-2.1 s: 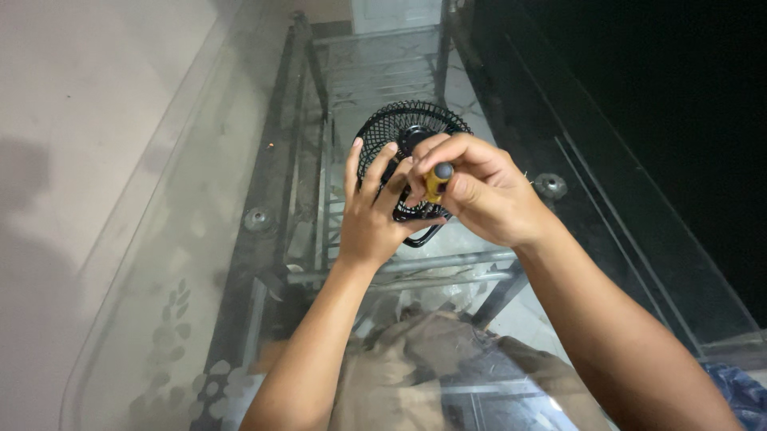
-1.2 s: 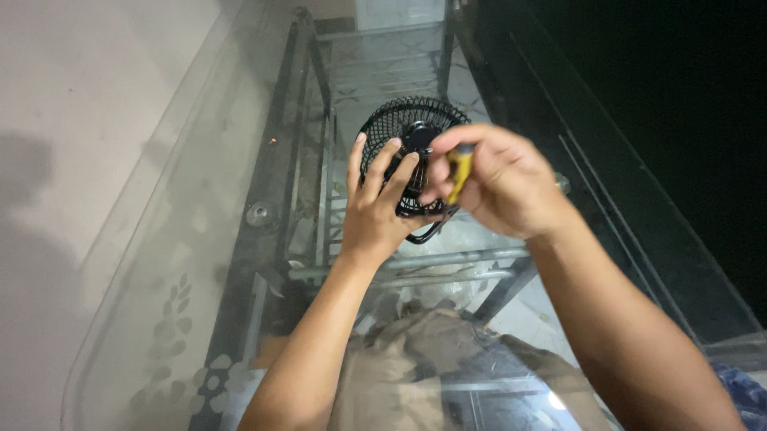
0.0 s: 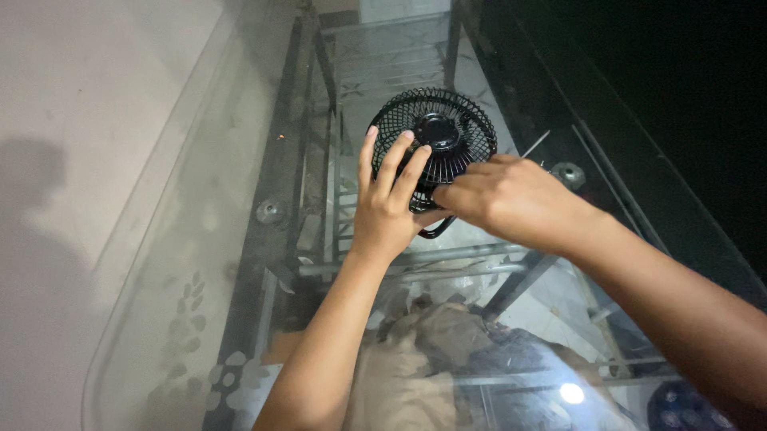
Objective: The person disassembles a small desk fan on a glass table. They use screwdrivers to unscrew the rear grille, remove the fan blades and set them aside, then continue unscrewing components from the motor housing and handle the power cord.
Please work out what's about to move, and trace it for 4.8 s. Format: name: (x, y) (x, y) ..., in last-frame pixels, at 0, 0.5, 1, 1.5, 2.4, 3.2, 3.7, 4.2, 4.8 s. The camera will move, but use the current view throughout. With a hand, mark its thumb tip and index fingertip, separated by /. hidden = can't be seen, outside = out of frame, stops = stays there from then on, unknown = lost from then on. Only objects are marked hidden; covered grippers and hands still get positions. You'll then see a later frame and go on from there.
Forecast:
small yellow-handled screwdriver: (527, 152) (563, 149) (581, 140) (581, 141) (518, 150) (497, 161) (510, 173) (548, 139) (548, 128)
left hand: (456, 205)/(425, 147) (456, 222)/(429, 158) (453, 223)/(428, 160) (450, 224)/(427, 161) (443, 229)/(427, 162) (459, 211)/(438, 158) (464, 208)/(440, 160) stops
right hand: (458, 213)/(445, 193) (544, 160)/(547, 153) (586, 157)/(584, 148) (565, 169)/(565, 162) (473, 150)/(488, 111) (451, 166)/(491, 142) (544, 106)/(541, 147) (517, 118)/(518, 147) (521, 110)/(519, 133)

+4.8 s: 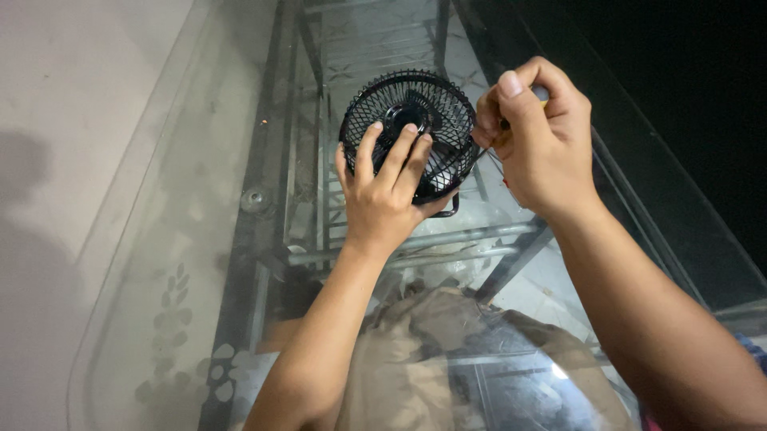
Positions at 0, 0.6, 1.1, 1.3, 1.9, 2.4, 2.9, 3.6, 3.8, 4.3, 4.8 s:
small yellow-handled screwdriver: (537, 102) (511, 109) (488, 118) (479, 117) (465, 130) (470, 131) (483, 127) (486, 122) (485, 126) (493, 120) (494, 156)
right hand: (508, 83)/(507, 108) (482, 97)/(483, 109) (467, 120)/(495, 91) (492, 115)/(507, 52) (479, 129)/(464, 97) (487, 126)/(473, 108) (496, 134)/(489, 104) (508, 111)/(494, 101) (519, 98)/(468, 103) (534, 95)/(477, 106) (469, 177)/(474, 159)

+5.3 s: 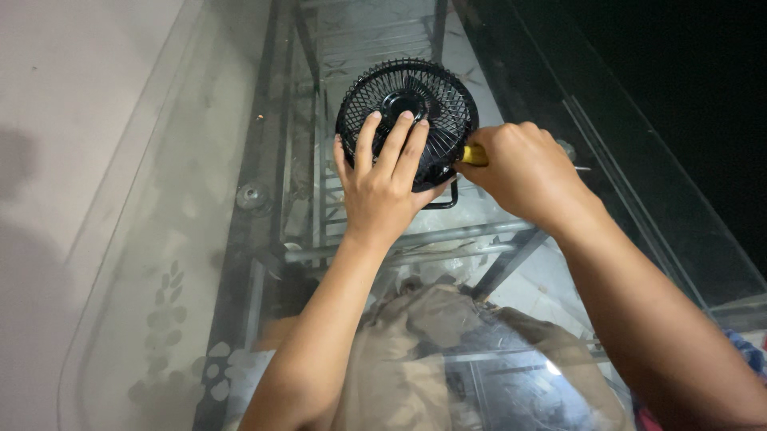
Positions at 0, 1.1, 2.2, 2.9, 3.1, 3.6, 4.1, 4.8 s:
small yellow-handled screwdriver: (476, 156) (573, 116) (549, 108) (509, 120) (496, 123) (493, 122) (488, 123) hidden
round black front fan grille: (406, 120) (408, 118) (410, 122) (408, 126) (403, 122) (388, 119) (376, 114) (313, 88)
left hand: (450, 177)/(424, 125) (451, 179)/(424, 124) (457, 185)/(421, 131) (457, 184)/(420, 136) (455, 180)/(415, 133) (450, 173)/(408, 129) (446, 166)/(395, 123) (318, 100)/(280, 88)
right hand: (461, 168)/(477, 158) (556, 137)/(575, 130) (516, 115)/(525, 118) (474, 118)/(470, 108) (463, 140)/(475, 100) (458, 147)/(461, 86) (458, 139)/(458, 91) (460, 135)/(464, 120)

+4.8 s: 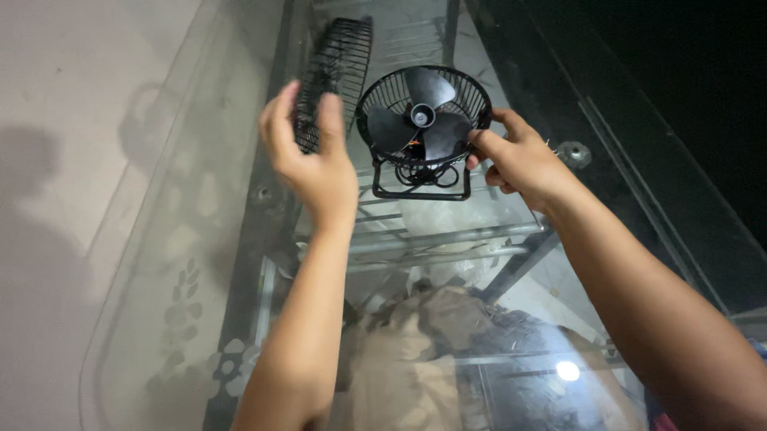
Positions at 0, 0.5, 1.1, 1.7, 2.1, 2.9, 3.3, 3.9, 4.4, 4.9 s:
round black front fan grille: (332, 86) (285, 149) (304, 174) (298, 167) stops
black three-blade fan propeller: (422, 115) (422, 115) (422, 115) (430, 134) (426, 135) (300, 109) (309, 174) (303, 172) (293, 170) (293, 170)
left hand: (332, 99)/(295, 88) (214, 124)/(250, 143) (242, 153)/(245, 166) (449, 165)/(408, 117) (435, 152)/(411, 133) (317, 119)/(289, 111) (318, 173)/(292, 167) (347, 126)/(327, 126) (381, 164)/(360, 138) (397, 168)/(365, 142)
right hand: (473, 135)/(477, 120) (475, 138)/(483, 114) (477, 140)/(483, 116) (481, 149)/(482, 114) (477, 152)/(480, 115) (486, 149)/(487, 114) (484, 151)/(485, 112) (474, 157)/(475, 117) (470, 157)/(476, 112) (480, 147)/(488, 113)

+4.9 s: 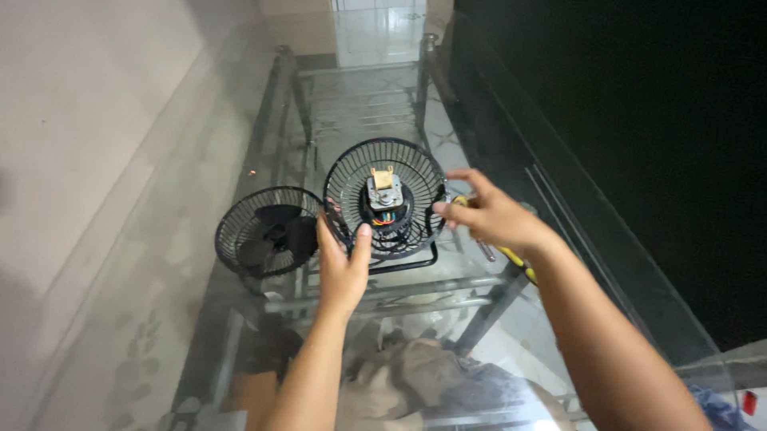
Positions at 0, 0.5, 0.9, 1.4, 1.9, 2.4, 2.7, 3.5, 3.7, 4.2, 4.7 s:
small yellow-handled screwdriver: (460, 201) (503, 144) (482, 139) (517, 130) (512, 156) (504, 167) (503, 166) (500, 182) (501, 190) (501, 193) (504, 185)
black desk fan body with motor and stand: (385, 201) (389, 201) (389, 202) (383, 197) (382, 199) (378, 200) (377, 200) (367, 187) (370, 188) stops
left hand: (365, 228)/(337, 203) (366, 227)/(336, 201) (358, 227)/(333, 200) (359, 217)/(330, 189) (451, 217)/(427, 192) (444, 233)/(427, 194) (444, 233)/(427, 194) (419, 235)/(414, 202) (423, 234)/(418, 205) stops
right hand: (440, 212)/(447, 181) (514, 124)/(512, 110) (499, 123)/(501, 97) (540, 103)/(541, 98) (541, 128)/(539, 137) (533, 143)/(529, 152) (533, 144)/(529, 152) (509, 157)/(522, 167) (532, 167)/(523, 180) (519, 174)/(522, 172) (524, 174)/(536, 171)

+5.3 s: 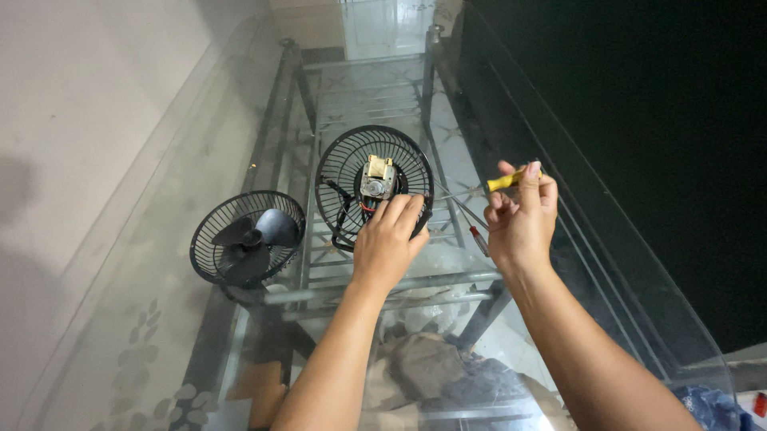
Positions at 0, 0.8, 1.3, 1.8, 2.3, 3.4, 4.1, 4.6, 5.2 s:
left hand: (425, 228)/(420, 199) (426, 226)/(420, 197) (427, 224)/(423, 193) (426, 226)/(422, 194) (427, 226)/(423, 195) (427, 226)/(423, 195) (427, 225)/(424, 190) (426, 227)/(424, 181) (428, 222)/(420, 200)
right hand: (540, 164)/(527, 173) (533, 166)/(539, 164) (530, 164)/(540, 161) (530, 168)/(543, 165) (529, 169)/(543, 163) (531, 165)/(541, 170) (531, 168)/(549, 161) (533, 165)/(545, 160) (531, 163)/(539, 164)

